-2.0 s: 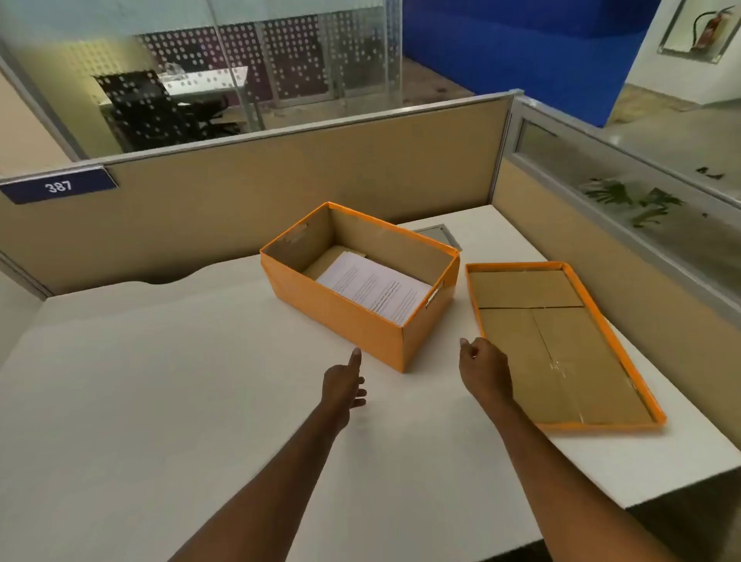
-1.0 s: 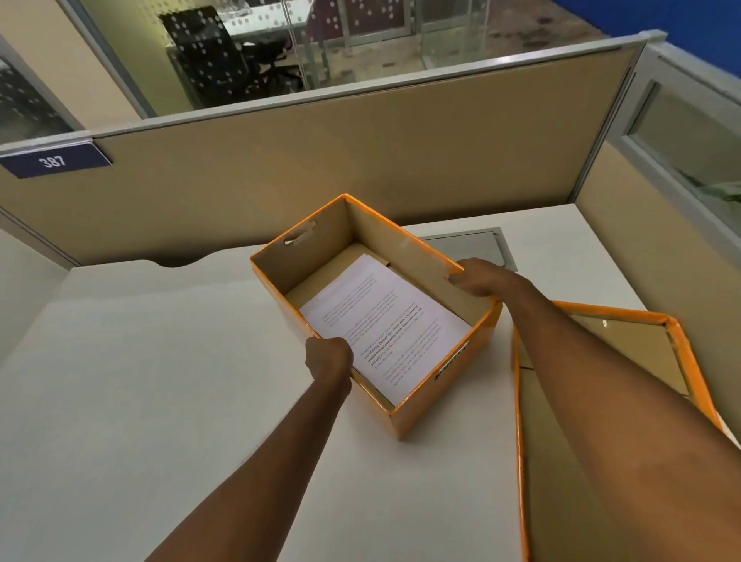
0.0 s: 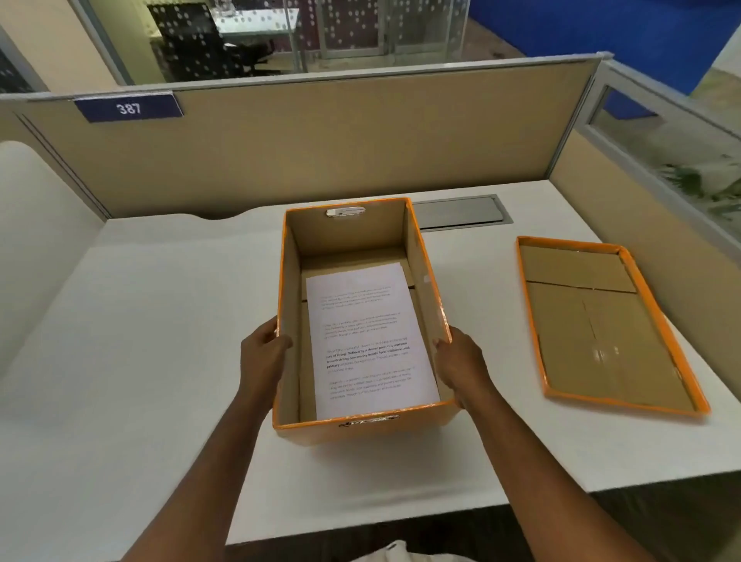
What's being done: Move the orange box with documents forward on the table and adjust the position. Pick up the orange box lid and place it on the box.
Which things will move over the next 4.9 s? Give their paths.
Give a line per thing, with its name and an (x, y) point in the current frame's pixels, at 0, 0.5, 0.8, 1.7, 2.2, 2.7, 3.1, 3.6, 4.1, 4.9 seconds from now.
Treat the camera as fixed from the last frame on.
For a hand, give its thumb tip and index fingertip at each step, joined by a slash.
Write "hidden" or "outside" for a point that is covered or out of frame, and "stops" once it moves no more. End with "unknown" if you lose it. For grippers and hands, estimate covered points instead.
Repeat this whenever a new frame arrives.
orange cardboard box with documents: (361, 322) (318, 382) (315, 385) (317, 479) stops
orange box lid: (602, 324) (602, 324) (602, 324) (602, 324) (602, 324) (583, 326) (559, 316) (519, 261) (477, 198) (346, 263)
left hand: (289, 337)/(297, 321) (251, 383)/(262, 365) (250, 378)/(265, 374) (487, 319)/(481, 318) (540, 339)/(532, 348) (541, 351)/(543, 353) (507, 345)/(522, 336) (466, 298)/(444, 304) (403, 214)/(410, 239) (268, 286)/(280, 259)
right hand: (444, 339)/(435, 328) (408, 382)/(405, 378) (406, 379)/(404, 379) (521, 335)/(529, 346) (621, 329)/(643, 332) (658, 351)/(680, 358) (647, 350)/(655, 346) (628, 300)/(622, 292) (502, 243)/(525, 205) (438, 275)/(476, 273)

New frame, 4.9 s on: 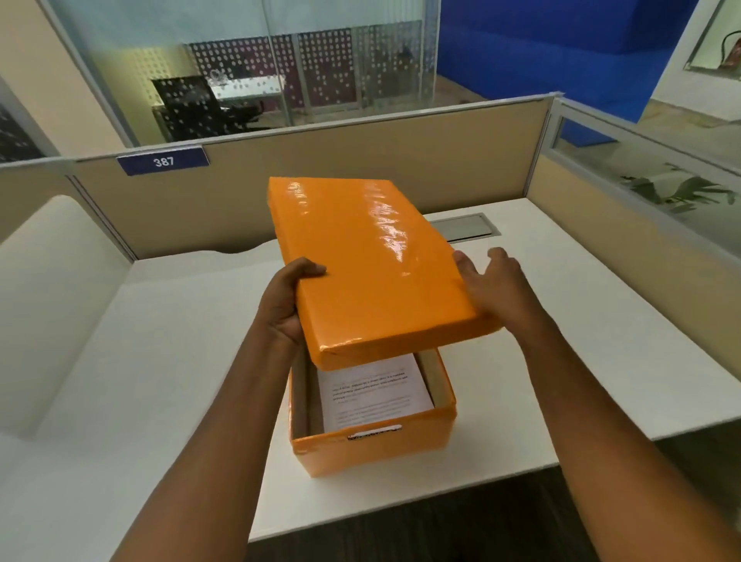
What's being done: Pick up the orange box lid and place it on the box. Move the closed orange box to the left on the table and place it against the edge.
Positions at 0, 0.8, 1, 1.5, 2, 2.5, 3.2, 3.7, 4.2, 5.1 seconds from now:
orange cardboard box with documents: (370, 406) (370, 406) (370, 406) (370, 406) (370, 406) (370, 406) (370, 406) (370, 406) (370, 406) (379, 422)
orange box lid: (373, 264) (369, 312) (385, 320) (363, 323) (359, 331) (360, 330) (359, 337) (357, 342) stops
left hand: (328, 271)/(329, 256) (318, 311)/(304, 313) (339, 312)/(323, 308) (309, 321)/(294, 320) (302, 333)/(294, 333) (304, 340)/(285, 351) (299, 364)/(292, 369) (299, 364)/(288, 365) (296, 309)/(276, 300) (309, 298)/(290, 294)
right hand: (455, 255)/(483, 257) (437, 315)/(448, 328) (454, 328)/(462, 342) (429, 326)/(441, 336) (417, 330)/(434, 341) (418, 336)/(439, 340) (430, 354)/(437, 357) (432, 356)/(438, 358) (403, 308)/(421, 286) (393, 284)/(409, 268)

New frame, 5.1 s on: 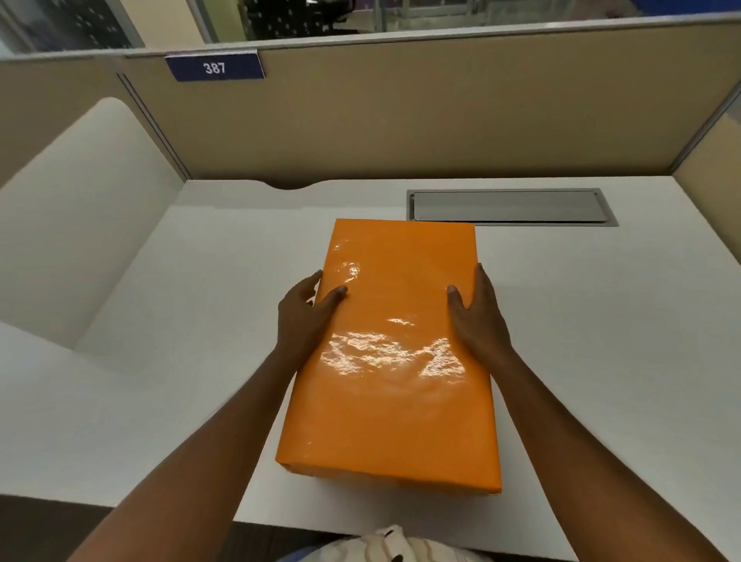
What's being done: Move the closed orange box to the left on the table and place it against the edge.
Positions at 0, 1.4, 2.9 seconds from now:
orange cardboard box with documents: (388, 482) (175, 327) (126, 254)
orange box lid: (396, 345) (201, 231) (146, 182)
left hand: (341, 284)/(321, 269) (132, 254)/(140, 238) (77, 198)/(85, 203)
right hand: (452, 285)/(478, 264) (247, 251)/(284, 238) (172, 190)/(210, 187)

